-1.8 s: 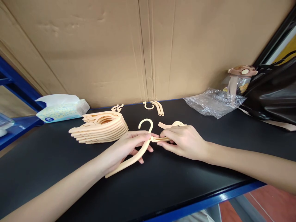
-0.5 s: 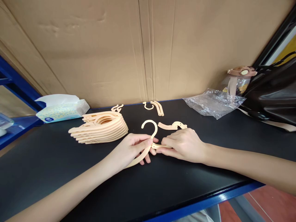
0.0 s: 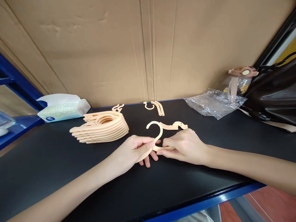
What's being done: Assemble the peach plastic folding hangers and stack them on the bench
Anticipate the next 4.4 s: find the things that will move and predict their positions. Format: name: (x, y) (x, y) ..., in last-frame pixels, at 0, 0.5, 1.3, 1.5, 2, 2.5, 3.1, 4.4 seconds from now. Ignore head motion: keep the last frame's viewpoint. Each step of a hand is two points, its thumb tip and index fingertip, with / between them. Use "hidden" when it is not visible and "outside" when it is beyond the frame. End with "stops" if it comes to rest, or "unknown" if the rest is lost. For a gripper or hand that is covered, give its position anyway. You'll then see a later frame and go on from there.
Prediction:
peach folding hanger body with hook: (154, 147) (154, 148) (155, 145) (156, 145) (156, 144) (167, 137) (167, 139) (169, 140)
left hand: (159, 142)/(160, 154) (158, 153)/(155, 159) (160, 149)/(146, 155) (160, 148)/(147, 154) (160, 149)/(148, 155) (162, 156)/(149, 158) (157, 151)/(153, 153) (152, 148)/(149, 148)
right hand: (160, 151)/(171, 150) (160, 149)/(171, 149) (160, 146)/(166, 142) (161, 145)/(166, 140) (160, 145)/(162, 138) (164, 129)/(167, 132) (171, 130)/(163, 130) (176, 116)/(174, 117)

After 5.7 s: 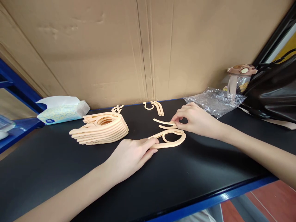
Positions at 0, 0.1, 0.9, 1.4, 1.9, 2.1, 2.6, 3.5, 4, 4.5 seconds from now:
peach folding hanger body with hook: (171, 138) (172, 138) (169, 138) (173, 141) (174, 140) (173, 139) (164, 139) (171, 129) stops
peach hanger extension arm: (167, 123) (166, 126) (162, 149) (164, 148) (159, 151) (156, 147) (151, 139) (149, 138) (149, 138) (150, 141)
left hand: (155, 148)/(157, 147) (156, 150)/(160, 145) (164, 157)/(165, 144) (164, 159)/(162, 145) (160, 154)/(156, 152) (157, 150)/(153, 151) (151, 142)/(147, 148) (150, 140)/(146, 146) (151, 140)/(145, 147) (150, 143)/(146, 150)
right hand: (176, 122)/(174, 125) (174, 124)/(173, 128) (161, 154)/(165, 155) (161, 154)/(169, 145) (163, 148)/(168, 143) (163, 141)/(163, 142) (162, 145)/(161, 143) (164, 145)/(167, 148) (164, 146)/(166, 148) (165, 144)/(164, 146)

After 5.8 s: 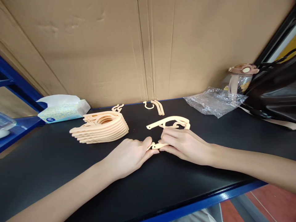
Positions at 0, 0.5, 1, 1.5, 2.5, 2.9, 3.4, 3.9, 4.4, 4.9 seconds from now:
peach hanger extension arm: (149, 147) (149, 147) (149, 147) (150, 147) (150, 149) (150, 149) (153, 149) (150, 153) stops
right hand: (162, 147)/(166, 148) (162, 146)/(166, 148) (163, 146)/(166, 148) (162, 147)/(165, 149) (162, 147)/(164, 149) (162, 146)/(165, 148) (162, 150)/(167, 149) (161, 152)/(165, 151) (163, 154)/(161, 143) (167, 121)/(170, 122)

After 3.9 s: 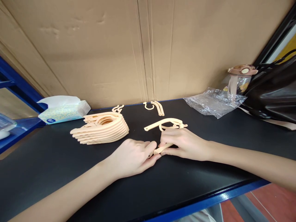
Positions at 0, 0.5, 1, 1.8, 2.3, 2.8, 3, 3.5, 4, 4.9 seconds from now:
peach folding hanger body with hook: (168, 130) (168, 130) (174, 132) (173, 133) (173, 136) (173, 136) (173, 136) (173, 136) (173, 134) (171, 137)
peach hanger extension arm: (151, 154) (151, 156) (150, 156) (144, 155) (151, 152) (151, 153) (156, 147) (159, 150) (159, 147) (159, 151)
peach hanger extension arm: (174, 126) (174, 126) (174, 126) (174, 126) (174, 126) (174, 126) (174, 126) (174, 126) (174, 126) (161, 133)
left hand: (158, 155)/(149, 157) (159, 154)/(149, 158) (158, 154)/(148, 157) (148, 157)/(150, 161) (148, 145)/(152, 147) (163, 163)/(157, 145) (160, 160)/(159, 151) (160, 160)/(164, 151) (160, 156)/(164, 137) (162, 156)/(162, 136)
right hand: (161, 153)/(166, 152) (163, 155)/(161, 143) (168, 122)/(170, 123) (164, 126)/(160, 124) (164, 128)/(160, 129) (164, 129)/(161, 129) (164, 129)/(161, 129) (164, 130)/(162, 129) (166, 124)/(166, 126) (166, 128)/(163, 132)

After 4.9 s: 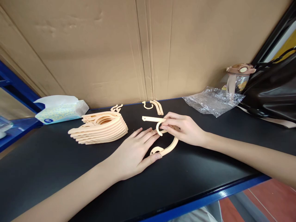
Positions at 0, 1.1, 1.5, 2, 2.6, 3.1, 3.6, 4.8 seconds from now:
peach folding hanger body with hook: (170, 136) (173, 136) (174, 136) (172, 133) (172, 133) (176, 138) stops
peach hanger extension arm: (158, 150) (166, 146) (167, 145) (165, 142) (165, 141) (168, 147) stops
peach hanger extension arm: (160, 131) (154, 134) (154, 134) (154, 136) (153, 137) (147, 136) (143, 151) (146, 137)
left hand: (161, 155)/(161, 135) (150, 141)/(153, 135) (145, 139)/(151, 137) (145, 140)/(151, 138) (146, 140)/(149, 138) (147, 133)/(151, 120) (153, 139)/(151, 141) (150, 136)/(146, 144)
right hand: (165, 127)/(162, 131) (173, 126)/(165, 123) (166, 126)/(165, 128) (164, 128)/(164, 125) (165, 123)/(164, 125) (163, 131)/(165, 125) (162, 133)/(165, 126) (164, 124)/(166, 130)

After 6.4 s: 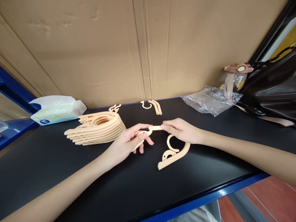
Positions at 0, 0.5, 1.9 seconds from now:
peach folding hanger body with hook: (177, 143) (178, 144) (179, 159)
peach hanger extension arm: (168, 154) (170, 155) (173, 175)
right hand: (161, 126)/(172, 133) (162, 127)/(172, 134) (159, 135)/(167, 141)

